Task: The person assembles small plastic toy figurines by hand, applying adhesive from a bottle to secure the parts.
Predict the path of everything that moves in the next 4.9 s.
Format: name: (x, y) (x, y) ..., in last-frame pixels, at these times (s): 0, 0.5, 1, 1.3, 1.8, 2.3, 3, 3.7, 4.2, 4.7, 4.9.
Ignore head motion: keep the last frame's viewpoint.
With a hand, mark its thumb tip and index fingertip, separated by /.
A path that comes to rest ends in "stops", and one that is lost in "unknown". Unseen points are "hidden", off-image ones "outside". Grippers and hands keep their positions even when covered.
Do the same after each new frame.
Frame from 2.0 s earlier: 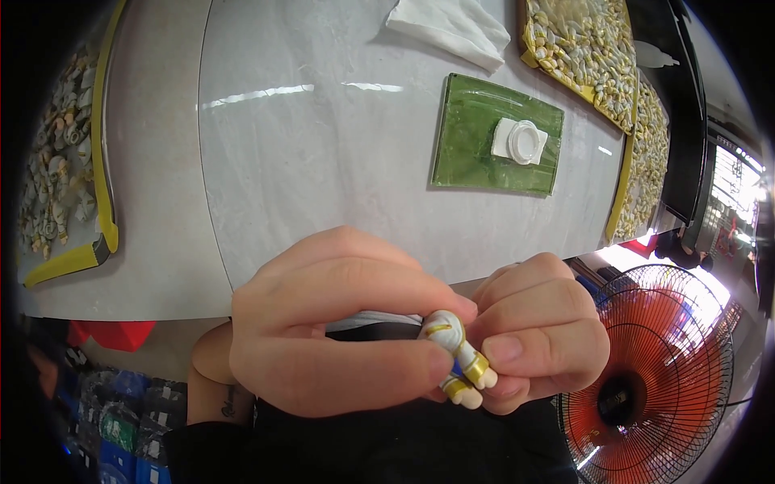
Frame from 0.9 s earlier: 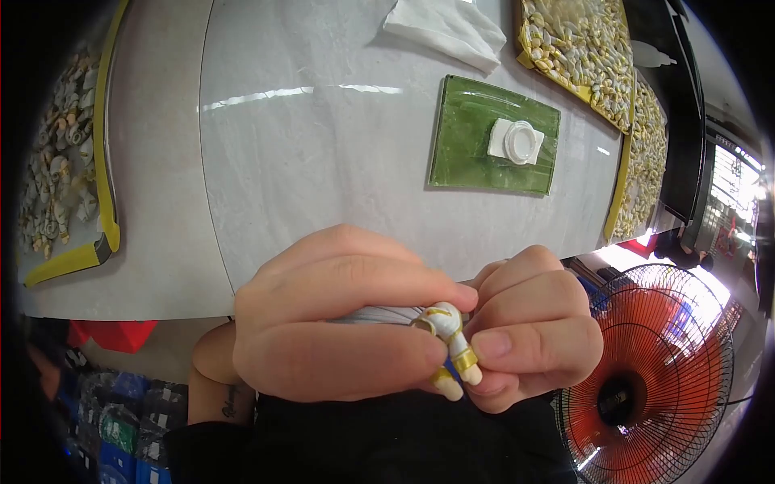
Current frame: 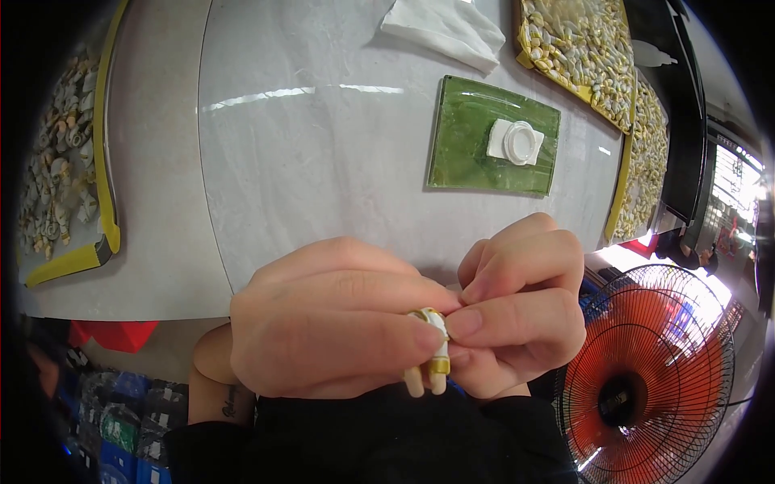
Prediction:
white and gold figurine with two arms: (431, 344) (424, 349) (427, 360) (401, 352) (409, 351) hidden hidden hidden hidden hidden hidden
white and gold figurine torso: hidden hidden hidden hidden hidden hidden hidden hidden (399, 267) (397, 290) (391, 301)
white figurine arm with gold cuff: hidden hidden hidden hidden hidden hidden hidden (587, 223) (559, 203) (533, 149) (528, 152)
left hand: (433, 376)/(427, 329) (424, 372)/(431, 328) (447, 386)/(416, 344) (428, 384)/(392, 347) (430, 380)/(402, 347) unknown
right hand: (422, 351)/(452, 320) (422, 348)/(445, 329) (422, 348)/(440, 336) (402, 339)/(433, 332) (411, 335)/(437, 331) (569, 229)/(598, 209) (599, 44)/(603, 39) (587, 232)/(594, 209) (560, 213)/(566, 191) (550, 158)/(554, 147) (546, 159)/(548, 151)

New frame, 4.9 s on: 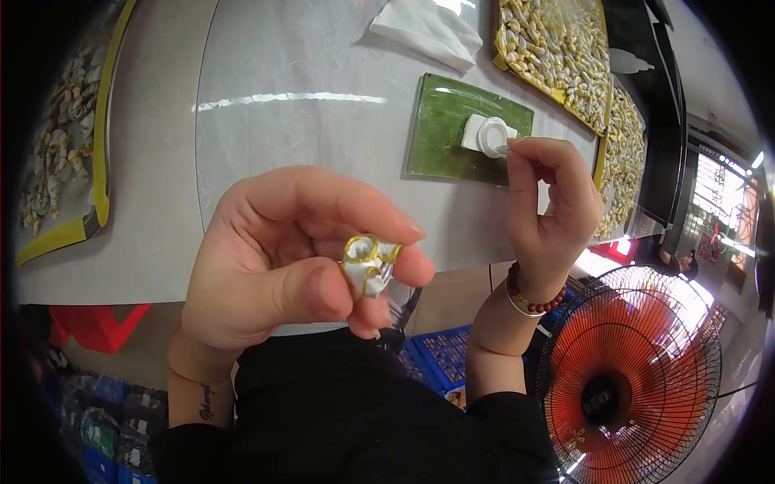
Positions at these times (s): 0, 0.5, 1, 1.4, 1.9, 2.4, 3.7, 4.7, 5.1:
white and gold figurine torso: (368, 265) (381, 248) (377, 258) (379, 262) (387, 282) (367, 267) (383, 271) (335, 223) (389, 290)
white figurine arm with gold cuff: (503, 149) (484, 263) (407, 260) (410, 265) (410, 289) (391, 248) (395, 308) (354, 253) (416, 327)
white figurine arm with gold cuff: hidden hidden hidden hidden hidden hidden (582, 220) (506, 156) (522, 275)
left hand: (338, 286)/(382, 208) (351, 243)/(387, 221) (361, 259)/(389, 238) (365, 259)/(371, 244) (404, 300)/(369, 256) (336, 244)/(392, 241) (355, 289)/(394, 241) (319, 270)/(359, 172) (401, 337)/(385, 261)
right hand: (520, 155)/(522, 147) (495, 284)/(516, 246) (402, 287)/(451, 254) (395, 278)/(443, 260) (386, 297)/(430, 291) (645, 199)/(652, 194) (602, 214)/(598, 193) (522, 161)/(527, 157) (494, 276)/(546, 264)

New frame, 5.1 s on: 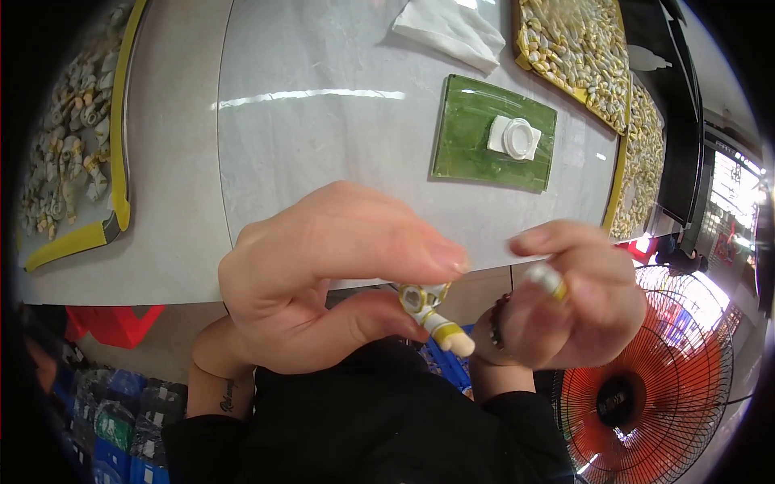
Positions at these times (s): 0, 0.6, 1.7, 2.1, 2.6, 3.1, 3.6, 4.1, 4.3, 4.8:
white and gold figurine torso: (420, 296) (422, 307) (432, 337) (439, 348) (435, 331) (427, 313) (447, 306) (429, 311) (425, 318) (423, 305)
white figurine arm with gold cuff: (447, 333) (445, 341) (458, 351) (461, 362) (466, 354) (467, 311) (429, 325) (431, 350) (432, 357) (432, 340)
white figurine arm with gold cuff: (549, 281) (468, 312) (466, 331) (470, 343) (476, 333) (459, 296) (416, 297) (405, 351) (407, 365) (407, 350)
left hand: (432, 342)/(417, 268) (439, 312)/(421, 286) (433, 311)/(446, 302) (433, 320)/(446, 317) (446, 357)/(441, 299) (433, 394)/(432, 274) (434, 346)/(403, 257) (427, 354)/(423, 306) (428, 365)/(423, 316) (426, 352)/(417, 311)
right hand: (521, 281)/(572, 271) (406, 309)/(501, 315) (440, 344)/(476, 319) (459, 370)/(471, 333) (459, 374)/(479, 319) (446, 341)/(477, 280) (432, 342)/(467, 278) (418, 330)/(449, 301) (422, 325)/(442, 306) (411, 309)/(435, 298)

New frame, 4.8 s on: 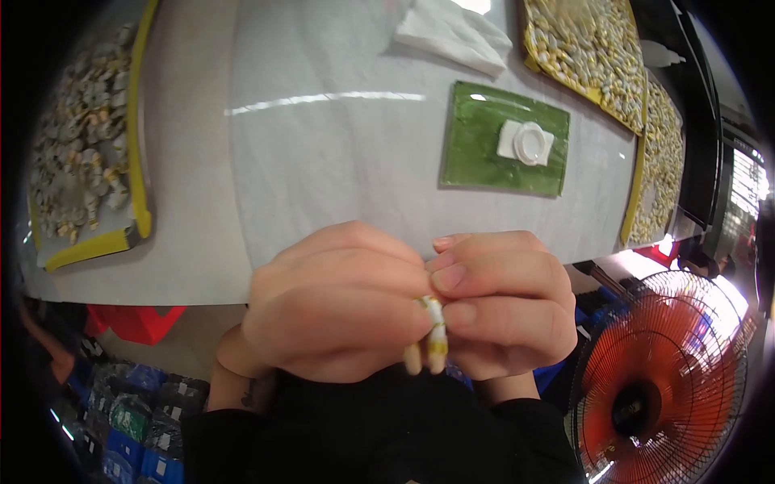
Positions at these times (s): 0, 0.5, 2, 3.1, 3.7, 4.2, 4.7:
white and gold figurine torso: (430, 313) (97, 171) hidden hidden hidden hidden hidden
white figurine arm with gold cuff: hidden hidden hidden (585, 203) (552, 158) (556, 164) (544, 158)
left hand: (434, 358)/(420, 320) (84, 156)/(61, 118) unknown
right hand: (420, 316)/(440, 308) (585, 253)/(607, 227) (621, 79)/(622, 76) (585, 217)/(597, 195) (569, 165)/(573, 156) (565, 171)/(566, 158) (561, 164)/(565, 158)

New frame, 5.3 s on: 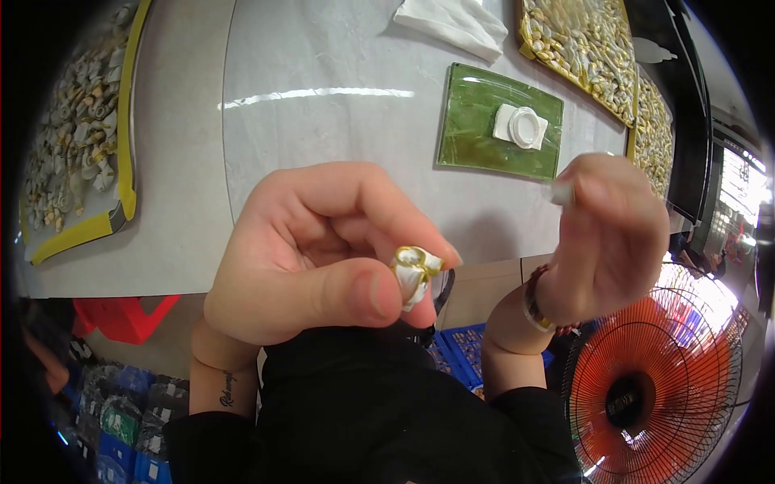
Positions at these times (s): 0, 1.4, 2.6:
white figurine arm with gold cuff: (562, 192) (437, 290) (443, 317)
left hand: (400, 289)/(413, 235) (428, 301)/(395, 265) (413, 299)/(451, 244)
right hand: (565, 201)/(581, 182) (427, 291)/(465, 293) (642, 189)/(648, 182)

